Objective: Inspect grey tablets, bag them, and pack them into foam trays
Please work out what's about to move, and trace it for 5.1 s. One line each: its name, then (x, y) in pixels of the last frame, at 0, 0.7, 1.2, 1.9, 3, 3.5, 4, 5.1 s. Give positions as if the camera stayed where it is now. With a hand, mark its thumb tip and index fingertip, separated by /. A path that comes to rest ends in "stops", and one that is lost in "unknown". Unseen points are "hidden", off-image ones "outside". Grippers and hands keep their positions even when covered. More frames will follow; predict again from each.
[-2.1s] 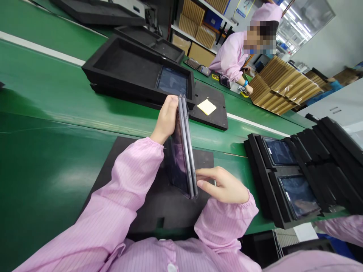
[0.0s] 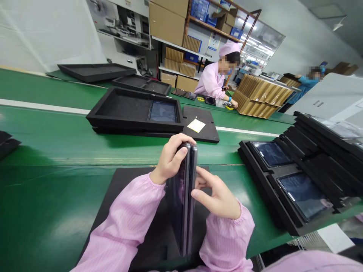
grey tablet in clear bag: (192, 199) (192, 203) (194, 202) (182, 174) (200, 170) (201, 170) (202, 170) (195, 181)
grey tablet with white label: (181, 199) (182, 202) (183, 202) (172, 176) (183, 171) (185, 171) (185, 172) (180, 182)
left hand: (187, 147)/(194, 147) (186, 146)/(200, 144) (188, 145)/(202, 144) (161, 125)/(169, 148) (174, 129)/(173, 150) (175, 129)/(173, 150) (175, 131)/(171, 150) (177, 133)/(175, 153)
right hand: (188, 192)/(183, 165) (190, 191)/(180, 169) (183, 191)/(182, 169) (168, 206)/(165, 173) (178, 205)/(196, 207) (180, 206)/(196, 206) (178, 205)/(195, 207) (200, 186)/(189, 171)

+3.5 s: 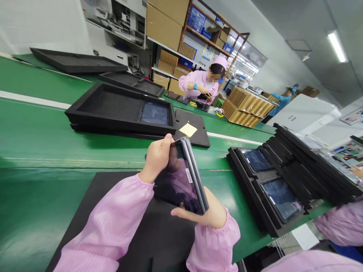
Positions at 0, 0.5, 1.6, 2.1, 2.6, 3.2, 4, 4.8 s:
grey tablet in clear bag: (195, 175) (196, 175) (190, 186) (191, 177) (194, 171) (190, 185) (198, 174) (199, 178)
grey tablet with white label: (178, 176) (179, 177) (174, 187) (175, 179) (177, 174) (176, 186) (180, 176) (179, 180)
left hand: (171, 133)/(167, 154) (171, 135)/(165, 154) (173, 137)/(169, 157) (168, 135)/(163, 153) (167, 136)/(162, 151) (170, 137)/(169, 156) (170, 138)/(168, 154) (173, 141)/(171, 155)
right hand: (171, 213)/(188, 213) (169, 212)/(187, 214) (195, 191)/(184, 176) (191, 182)/(177, 169) (197, 179)/(180, 169) (189, 193)/(180, 171) (198, 184)/(189, 168) (197, 187)/(187, 174)

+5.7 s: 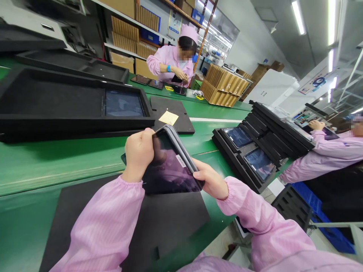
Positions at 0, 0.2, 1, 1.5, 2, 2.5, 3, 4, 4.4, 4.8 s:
grey tablet in clear bag: (186, 155) (183, 154) (184, 162) (177, 198) (183, 203) (201, 170) (143, 185) (153, 185) (157, 183) (160, 193)
grey tablet with white label: (165, 163) (163, 162) (166, 168) (161, 202) (167, 206) (173, 176) (135, 189) (142, 192) (146, 189) (149, 199)
left hand: (147, 131)/(150, 146) (145, 130)/(147, 145) (152, 132)/(150, 145) (158, 140)/(156, 157) (163, 142)/(161, 160) (142, 124)/(149, 130) (84, 112)/(121, 134) (115, 118)/(146, 120) (124, 119)/(149, 119) (136, 128)/(154, 134)
right hand: (191, 176)/(171, 164) (188, 173)/(170, 162) (194, 160)/(170, 166) (177, 180)/(161, 155) (182, 185)/(162, 164) (191, 168)/(192, 148) (154, 236)/(146, 209) (167, 207)/(149, 208) (174, 203)/(174, 209) (170, 190)/(155, 175)

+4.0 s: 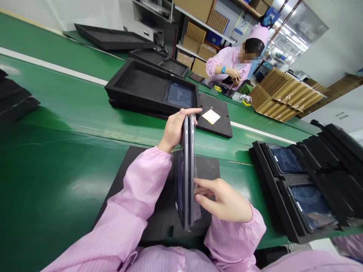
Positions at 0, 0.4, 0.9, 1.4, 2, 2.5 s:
grey tablet in clear bag: (192, 172) (197, 172) (197, 182) (205, 207) (215, 215) (177, 199)
grey tablet with white label: (183, 174) (187, 173) (187, 182) (196, 205) (205, 213) (168, 199)
left hand: (185, 105)/(202, 112) (191, 107)/(204, 113) (197, 117)/(206, 127) (206, 178)/(222, 150) (220, 184)/(228, 164) (202, 163)/(210, 147)
right hand: (197, 197)/(182, 190) (205, 197)/(204, 203) (205, 183)/(196, 164) (212, 178)/(217, 147) (236, 180)/(231, 168) (199, 167)/(185, 172)

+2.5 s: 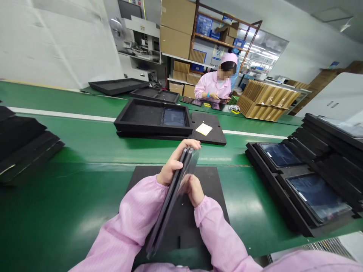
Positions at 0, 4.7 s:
grey tablet in clear bag: (176, 198) (176, 190)
grey tablet with white label: (168, 199) (208, 188)
left hand: (186, 161)/(193, 150) (157, 200)/(164, 190)
right hand: (193, 171)/(184, 179) (187, 192)/(184, 185)

